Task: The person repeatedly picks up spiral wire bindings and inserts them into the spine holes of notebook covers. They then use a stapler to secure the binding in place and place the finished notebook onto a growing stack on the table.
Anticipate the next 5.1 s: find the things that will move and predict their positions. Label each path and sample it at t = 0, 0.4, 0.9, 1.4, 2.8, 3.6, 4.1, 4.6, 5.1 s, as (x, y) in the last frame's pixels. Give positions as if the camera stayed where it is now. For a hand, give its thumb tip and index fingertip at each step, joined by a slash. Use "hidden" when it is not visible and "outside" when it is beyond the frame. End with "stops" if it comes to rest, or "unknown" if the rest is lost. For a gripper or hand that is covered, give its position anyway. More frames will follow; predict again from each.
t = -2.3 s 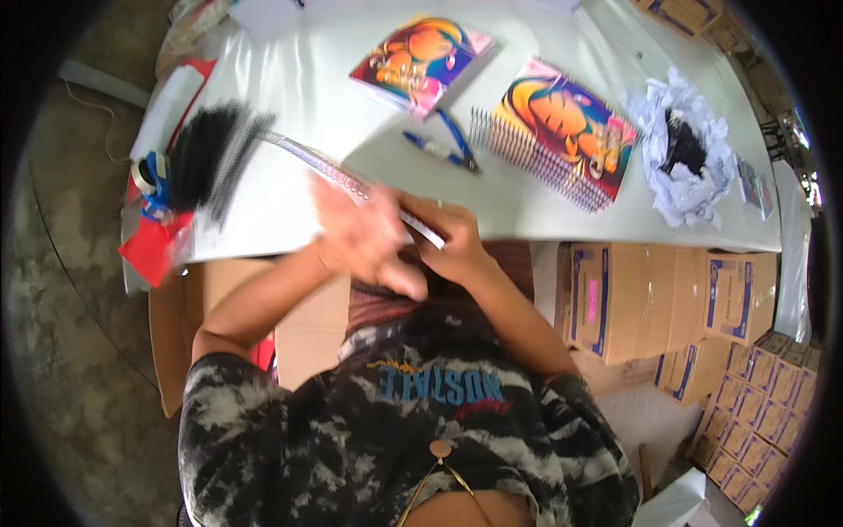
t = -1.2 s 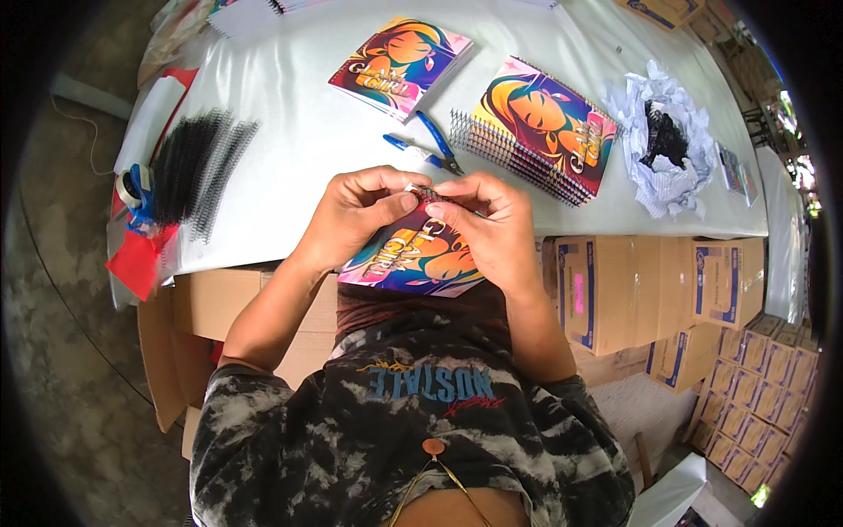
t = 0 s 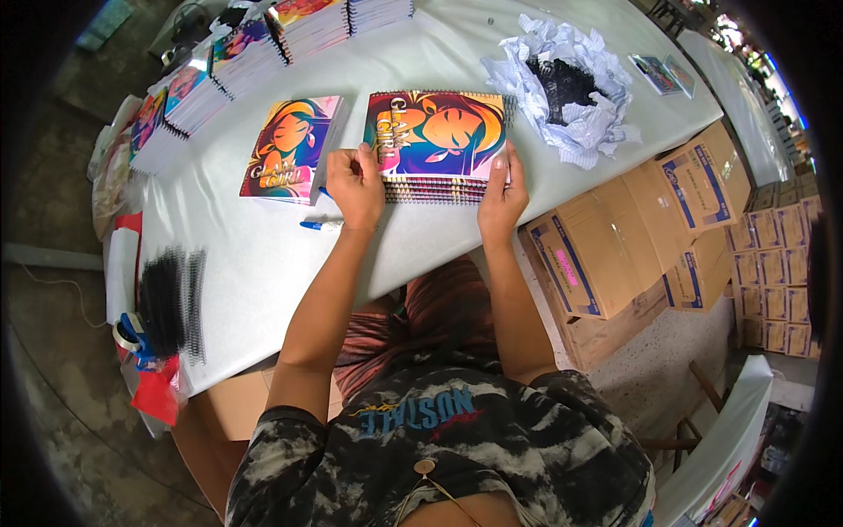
Glam Girl notebook: (290, 146) (285, 150) (295, 301) (324, 267) (319, 255) (317, 271) (317, 275) (325, 303) (316, 310)
black spiral binding coil: hidden hidden hidden hidden (215, 284) (208, 292) (214, 284) (234, 289) (228, 303)
left hand: (367, 146)/(364, 161) (276, 194)/(278, 166) (275, 336)/(245, 310) (265, 286)/(255, 267) (223, 265)/(230, 272) (234, 289)/(224, 265) (255, 283)/(215, 247) (329, 341)/(267, 300) (303, 338)/(217, 293)
right hand: (499, 160)/(506, 143) (502, 173)/(534, 152) (355, 318)/(339, 292) (356, 267)/(346, 251) (356, 254)/(342, 234) (350, 265)/(333, 251) (355, 274)/(336, 264) (345, 300)/(328, 285) (337, 312)/(322, 298)

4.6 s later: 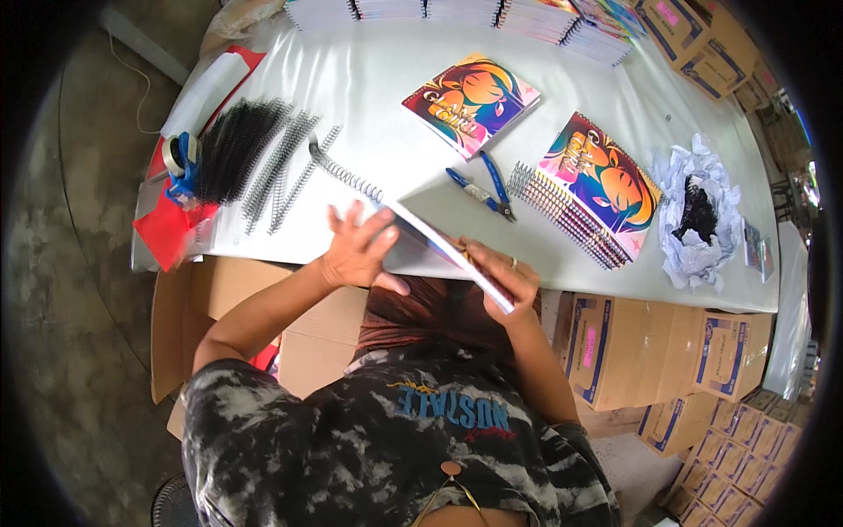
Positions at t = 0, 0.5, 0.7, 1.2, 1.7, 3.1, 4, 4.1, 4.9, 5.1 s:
Glam Girl notebook: (441, 250) (429, 252) (431, 256) (440, 243) (434, 255) (425, 240) (487, 260) (482, 259) (605, 179) (613, 185)
black spiral binding coil: (345, 175) (352, 186) (348, 204) (362, 178) (361, 190) (399, 198) (529, 237) (522, 240) (635, 154) (640, 159)
left hand: (400, 284)/(377, 208) (402, 269)/(350, 168) (378, 256)/(369, 182) (429, 309)/(415, 217) (407, 289)/(403, 195) (458, 281)/(439, 195) (472, 218)/(491, 207) (475, 221)/(486, 209) (551, 146)/(548, 135) (556, 149)/(551, 144)
right hand: (466, 262)/(467, 239) (453, 267)/(454, 246) (452, 273)/(452, 251) (459, 263)/(462, 237) (457, 261)/(451, 236) (448, 260)/(449, 223) (503, 242)/(515, 227) (496, 244)/(513, 232) (619, 240)/(640, 241) (626, 246)/(646, 245)

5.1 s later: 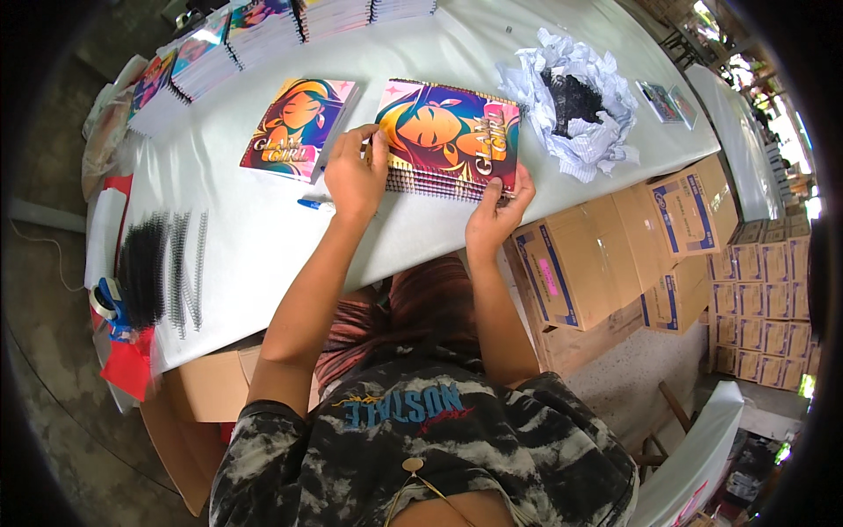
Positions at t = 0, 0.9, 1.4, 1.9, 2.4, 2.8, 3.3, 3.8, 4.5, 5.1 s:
Glam Girl notebook: (298, 126) (305, 223) (337, 252) (325, 228) (313, 240) (313, 244) (308, 252) (300, 263) (312, 283) (313, 299)
black spiral binding coil: (458, 90) (433, 167) stops
black spiral binding coil: (200, 270) (200, 270) (200, 270) (180, 276) (192, 284) (182, 299) (183, 282) (182, 283) (202, 275) (195, 288)
left hand: (376, 133)/(371, 131) (302, 280)/(309, 265) (281, 272)/(280, 259) (193, 243)/(198, 238) (200, 247)/(222, 268) (206, 263)/(201, 242) (210, 265)/(203, 242) (206, 274)/(200, 256) (290, 328)/(228, 291) (297, 332)/(216, 288)
right hand: (496, 178)/(518, 164) (348, 274)/(326, 244) (359, 257)/(353, 243) (354, 233)/(343, 209) (344, 244)/(325, 227) (338, 251)/(323, 234) (335, 256)/(311, 245) (332, 268)/(305, 253) (329, 292)/(311, 277) (329, 301)/(315, 284)

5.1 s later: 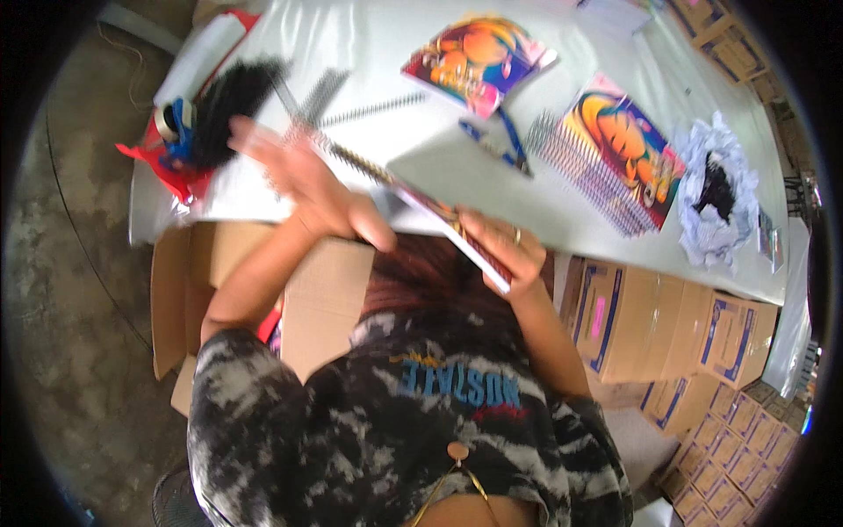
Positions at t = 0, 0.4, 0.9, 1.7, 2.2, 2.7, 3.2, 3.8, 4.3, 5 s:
Glam Girl notebook: (435, 221) (437, 224) (439, 213) (437, 201) (413, 186) (452, 241) (453, 243) (629, 116) (596, 137) (633, 171)
black spiral binding coil: (323, 140) (350, 154) (353, 129) (376, 130) (371, 132) (513, 206) (512, 226) (667, 72) (626, 111) (654, 136)
loose Glam Girl cover sheet: (476, 62) (476, 62) (476, 62) (476, 62) (476, 62) (476, 62) (476, 62) (476, 62) (476, 62) (625, 58)
left hand: (408, 247)/(352, 152) (362, 153)/(301, 121) (439, 276)/(435, 197) (465, 276)/(455, 187) (481, 282)/(498, 224) (459, 204)/(475, 176) (481, 205)/(494, 191) (633, 88)/(605, 45) (549, 96)/(544, 67) (262, 125)/(247, 123)
right hand: (472, 236)/(469, 211) (478, 230)/(472, 209) (489, 222)/(483, 199) (462, 224)/(469, 190) (454, 232)/(461, 188) (472, 248)/(496, 169) (501, 222)/(513, 210) (713, 253)/(718, 234) (652, 202)/(670, 199) (637, 103)/(639, 79)

